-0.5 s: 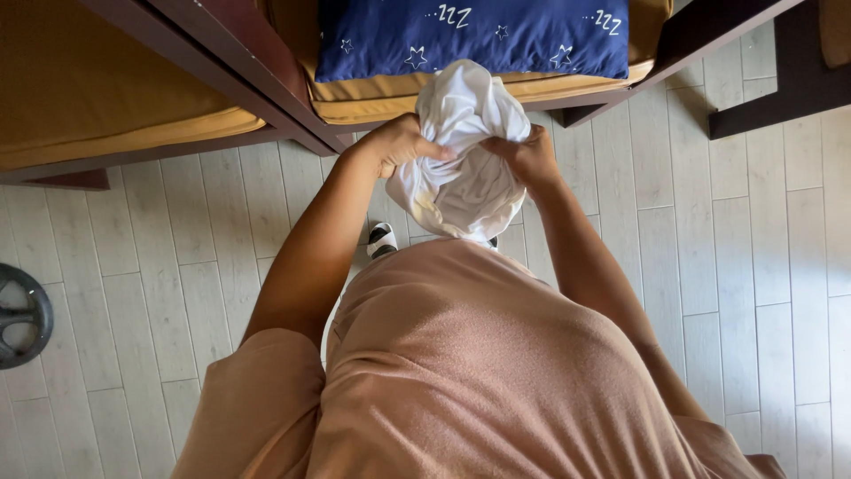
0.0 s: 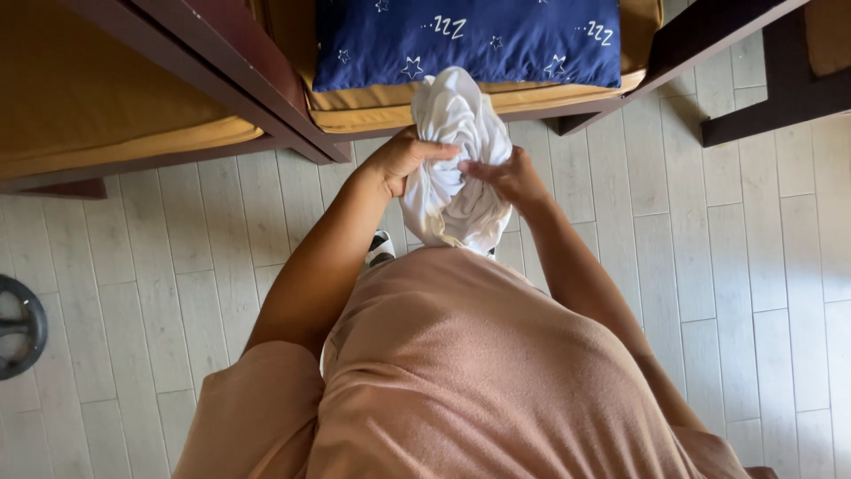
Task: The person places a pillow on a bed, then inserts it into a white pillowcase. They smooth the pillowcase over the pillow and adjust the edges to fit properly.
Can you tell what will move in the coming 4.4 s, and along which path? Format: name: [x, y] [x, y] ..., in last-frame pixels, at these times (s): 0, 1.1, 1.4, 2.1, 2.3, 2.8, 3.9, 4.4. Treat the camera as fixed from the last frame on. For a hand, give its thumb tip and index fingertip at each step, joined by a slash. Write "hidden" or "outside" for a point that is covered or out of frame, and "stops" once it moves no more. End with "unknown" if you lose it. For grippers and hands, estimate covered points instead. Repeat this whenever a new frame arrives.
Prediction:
white pillowcase: [455, 162] [455, 151] [441, 147] [441, 145] [434, 160] [405, 154] [421, 167] [415, 164]
left hand: [454, 145]/[465, 124] [431, 149]/[431, 127] [330, 131]/[320, 119] [412, 154]/[397, 88] [427, 149]/[424, 126] [394, 124]/[376, 101] [422, 183]/[411, 120] [406, 176]/[407, 142]
right hand: [472, 159]/[480, 137] [481, 148]/[492, 131] [531, 147]/[542, 131] [483, 143]/[459, 135] [476, 149]/[448, 134] [429, 164]/[427, 146] [429, 179]/[425, 150] [434, 165]/[424, 141]

